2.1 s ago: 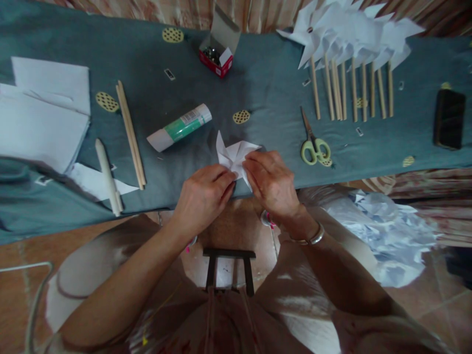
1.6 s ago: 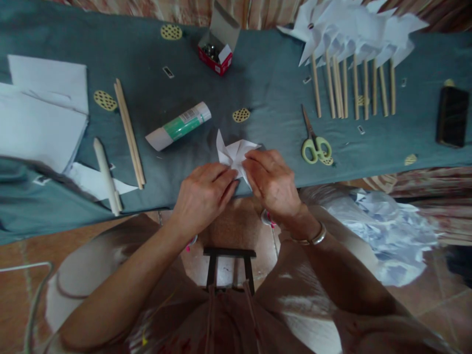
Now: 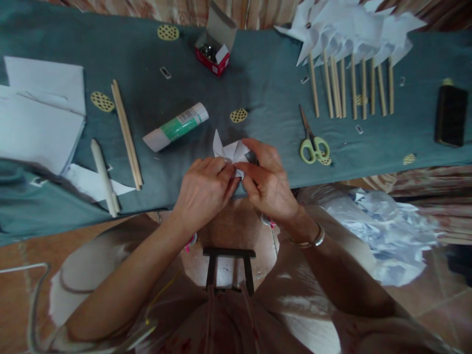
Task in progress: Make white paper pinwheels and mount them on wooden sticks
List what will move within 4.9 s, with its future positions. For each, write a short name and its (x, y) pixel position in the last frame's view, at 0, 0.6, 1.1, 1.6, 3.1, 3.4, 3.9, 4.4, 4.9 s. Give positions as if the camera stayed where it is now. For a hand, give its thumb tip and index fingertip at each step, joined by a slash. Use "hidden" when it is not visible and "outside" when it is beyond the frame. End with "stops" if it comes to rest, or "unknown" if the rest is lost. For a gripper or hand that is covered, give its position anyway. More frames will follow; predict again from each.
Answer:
white paper pinwheel: (232, 155) (226, 160) (227, 158) (229, 158) (224, 148) (222, 143) (236, 146) (241, 140) (243, 141)
left hand: (238, 178)/(231, 174) (215, 160)/(215, 153) (208, 160)/(208, 148) (212, 153)/(211, 145) (227, 155)/(218, 133) (223, 148)/(211, 123) (237, 150)/(220, 120) (241, 145)/(219, 112) (244, 146)/(221, 110)
right hand: (245, 174)/(232, 169) (235, 176)/(231, 177) (236, 172)/(231, 174) (239, 168)/(229, 168) (230, 182)/(221, 162) (234, 180)/(243, 137) (237, 157)/(253, 121) (241, 146)/(254, 122) (243, 145)/(256, 123)

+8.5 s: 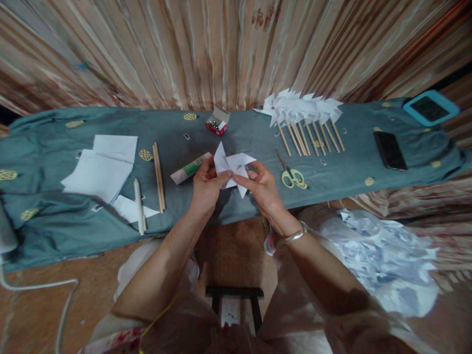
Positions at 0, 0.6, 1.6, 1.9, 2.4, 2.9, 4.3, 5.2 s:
white paper pinwheel: (232, 169) (233, 170) (197, 161) (196, 165) (197, 166) (196, 167) (224, 166) (230, 170)
left hand: (233, 172)/(222, 157) (235, 173)/(224, 161) (197, 164)/(187, 154) (197, 166)/(188, 154) (193, 168)/(185, 155) (193, 168)/(186, 156) (224, 169)/(211, 154) (231, 172)/(222, 160)
right hand: (231, 176)/(241, 163) (231, 176)/(239, 163) (229, 146)/(225, 145) (216, 121)/(213, 126) (213, 126)/(215, 131) (211, 126)/(215, 130) (259, 184)/(257, 183) (259, 179)/(259, 181)

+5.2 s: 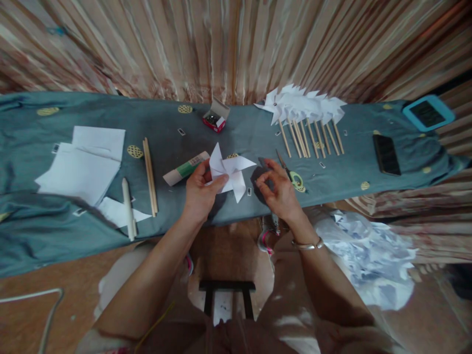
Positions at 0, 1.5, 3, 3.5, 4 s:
white paper pinwheel: (229, 173) (240, 180) stops
small metal thumbtack: (256, 181) (242, 185) stops
left hand: (231, 177)/(220, 162) (242, 183)/(233, 166) stops
right hand: (259, 182)/(259, 184) (243, 188)/(246, 189) (241, 185)/(250, 163) (243, 185)/(254, 158) (242, 184)/(252, 159)

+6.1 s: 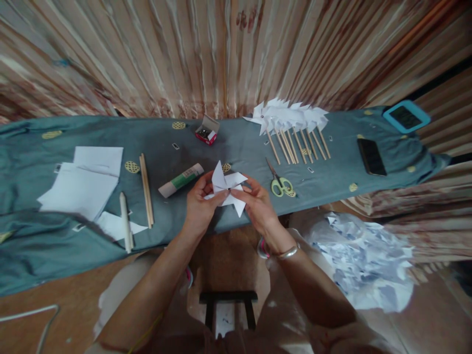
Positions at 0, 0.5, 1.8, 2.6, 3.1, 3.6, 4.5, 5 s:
white paper pinwheel: (229, 189) (230, 189) (243, 189) (243, 211) (238, 240) (232, 226) (232, 217) (232, 217)
wooden stick: (145, 192) (145, 192) (146, 191) (179, 196) (225, 237) (232, 244) stops
small metal thumbtack: (229, 190) (230, 190) (244, 191) (245, 213) hidden hidden hidden hidden
left hand: (230, 190)/(219, 174) (231, 194)/(219, 175) (147, 182)/(142, 170) (182, 198)/(182, 193) (229, 239)/(229, 235) (234, 237)/(233, 249) (232, 235)/(238, 243) (232, 234)/(239, 243)
right hand: (231, 191)/(236, 176) (231, 190)/(236, 183) (244, 192)/(248, 185) (246, 215)/(242, 199) (243, 245)/(239, 238) (244, 227)/(238, 217) (243, 223)/(237, 206) (243, 223)/(237, 206)

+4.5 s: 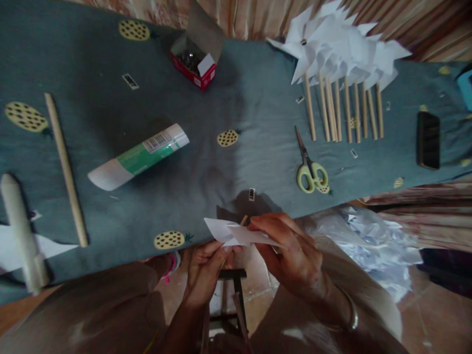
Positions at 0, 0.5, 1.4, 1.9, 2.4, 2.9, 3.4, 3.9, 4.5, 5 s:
white paper pinwheel: (236, 234) (237, 232) (241, 220) (237, 215) (240, 219) (238, 220) (241, 222) (250, 205) (275, 147) (274, 127)
wooden stick: (229, 252) (229, 253) (225, 261) (231, 283) (239, 310) (238, 307) (236, 309) (231, 303) (244, 241) (244, 220)
small metal thumbtack: hidden hidden hidden hidden hidden hidden hidden (250, 205) (276, 145) (274, 127)
left hand: (230, 244)/(238, 253) (230, 244)/(238, 253) (231, 244)/(237, 253) (245, 262)/(236, 245) (257, 284)/(241, 255) (256, 279)/(240, 255) (254, 280)/(239, 255) (256, 262)/(237, 240) (274, 209)/(251, 194) (272, 192)/(249, 174)
right hand: (253, 238)/(250, 221) (252, 238)/(249, 220) (248, 223)/(250, 213) (240, 217)/(242, 208) (238, 212)/(245, 212) (234, 214)/(242, 210) (236, 219)/(247, 213) (256, 203)/(263, 193) (295, 135)/(278, 154) (306, 147)/(296, 159)

